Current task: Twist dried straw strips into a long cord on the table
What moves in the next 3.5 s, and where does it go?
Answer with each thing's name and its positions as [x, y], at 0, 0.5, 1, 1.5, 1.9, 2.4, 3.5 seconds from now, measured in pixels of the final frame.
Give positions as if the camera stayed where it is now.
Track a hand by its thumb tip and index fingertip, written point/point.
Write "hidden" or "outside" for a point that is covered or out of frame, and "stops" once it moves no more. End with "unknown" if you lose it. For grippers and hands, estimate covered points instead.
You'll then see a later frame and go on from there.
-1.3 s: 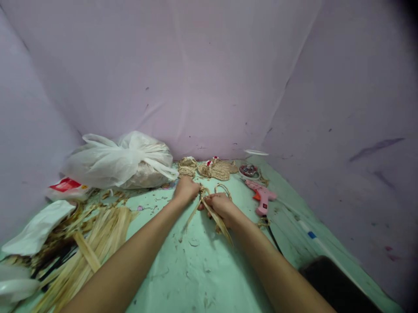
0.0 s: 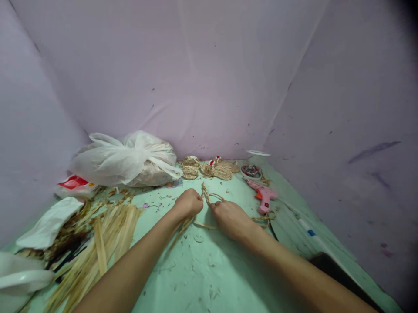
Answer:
right hand: [221, 215]/[214, 216] [232, 187]/[231, 189] [202, 203]/[202, 203] [205, 207]/[203, 203] [203, 209]/[205, 207] [209, 210]/[208, 210] [202, 207]/[203, 208]

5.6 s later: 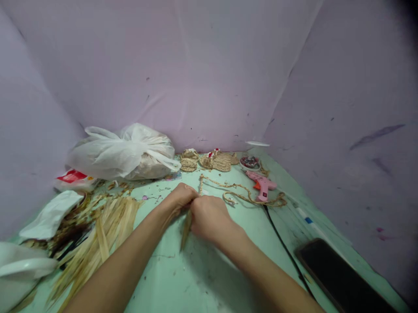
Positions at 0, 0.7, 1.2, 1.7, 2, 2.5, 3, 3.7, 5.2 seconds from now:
wide dried straw strip: [103, 243] [103, 243] [103, 243] [103, 243] [103, 243] [103, 243] [103, 243] [103, 243] [89, 294]
right hand: [197, 216]/[197, 215] [202, 200]/[203, 202] [204, 199]/[202, 199] [205, 203]/[203, 205] [207, 205]/[206, 202] [205, 187]/[207, 194] [202, 202]/[202, 205] [200, 202]/[201, 205] [198, 204]/[202, 208]

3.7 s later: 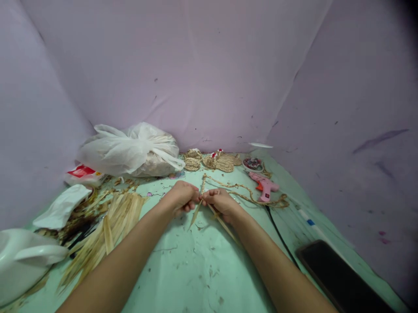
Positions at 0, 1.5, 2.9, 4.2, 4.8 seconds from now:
long dried straw strip: hidden hidden [89, 259] [173, 230] [222, 255]
wide dried straw strip: [108, 237] [104, 272] [133, 221] stops
left hand: [199, 195]/[201, 195] [112, 190]/[97, 202] [127, 202]/[124, 207] [198, 202]/[198, 204] [202, 202]/[202, 206]

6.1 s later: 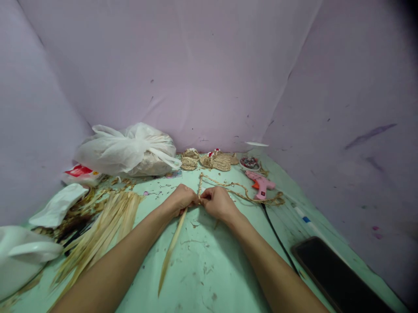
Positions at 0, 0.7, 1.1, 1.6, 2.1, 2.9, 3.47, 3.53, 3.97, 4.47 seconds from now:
long dried straw strip: [171, 248] [169, 250] [169, 247] [168, 246] [174, 250] [210, 247] [212, 246] [218, 244] hidden hidden
left hand: [198, 202]/[193, 202] [196, 203]/[194, 203] [197, 202]/[193, 202] [197, 201]/[195, 203] [194, 204]/[198, 200] [195, 194]/[196, 190] [197, 201]/[193, 198] [198, 201]/[194, 199] [199, 203]/[196, 202] [197, 201]/[195, 202]
right hand: [203, 201]/[200, 203] [193, 222]/[191, 213] [202, 196]/[201, 197] [198, 197]/[201, 200] [197, 198]/[197, 202] [198, 194]/[198, 196] [201, 201]/[198, 202] [203, 200]/[199, 202] [206, 204]/[204, 204] [198, 215]/[196, 216]

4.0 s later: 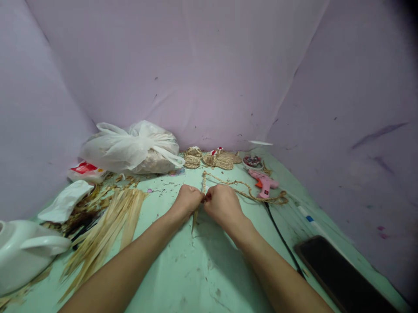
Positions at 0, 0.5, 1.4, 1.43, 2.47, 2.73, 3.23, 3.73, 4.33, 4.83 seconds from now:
long dried straw strip: hidden hidden hidden hidden [220, 259] [227, 253] [224, 257] [220, 262] [231, 258] [221, 268]
right hand: [210, 202]/[207, 201] [201, 212]/[199, 213] [204, 194]/[203, 201] [205, 193]/[203, 199] [203, 199]/[204, 197] [203, 197]/[206, 200] [205, 200]/[203, 203] [205, 208]/[201, 209] [203, 203]/[202, 205] [203, 206]/[199, 211]

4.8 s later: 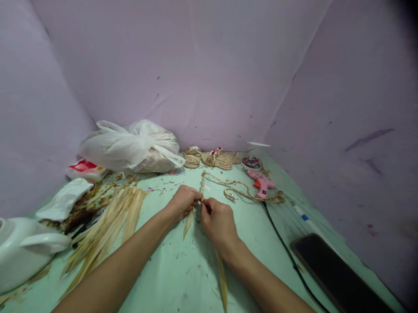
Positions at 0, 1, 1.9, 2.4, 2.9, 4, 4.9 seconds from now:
long dried straw strip: [221, 265] [187, 245] [186, 246] [186, 246] [184, 242] [187, 240] [211, 246]
right hand: [204, 204]/[200, 210] [200, 196]/[203, 201] [202, 199]/[200, 199] [201, 197]/[204, 200] [203, 199]/[202, 201] [215, 188]/[214, 193] [205, 202]/[203, 201]

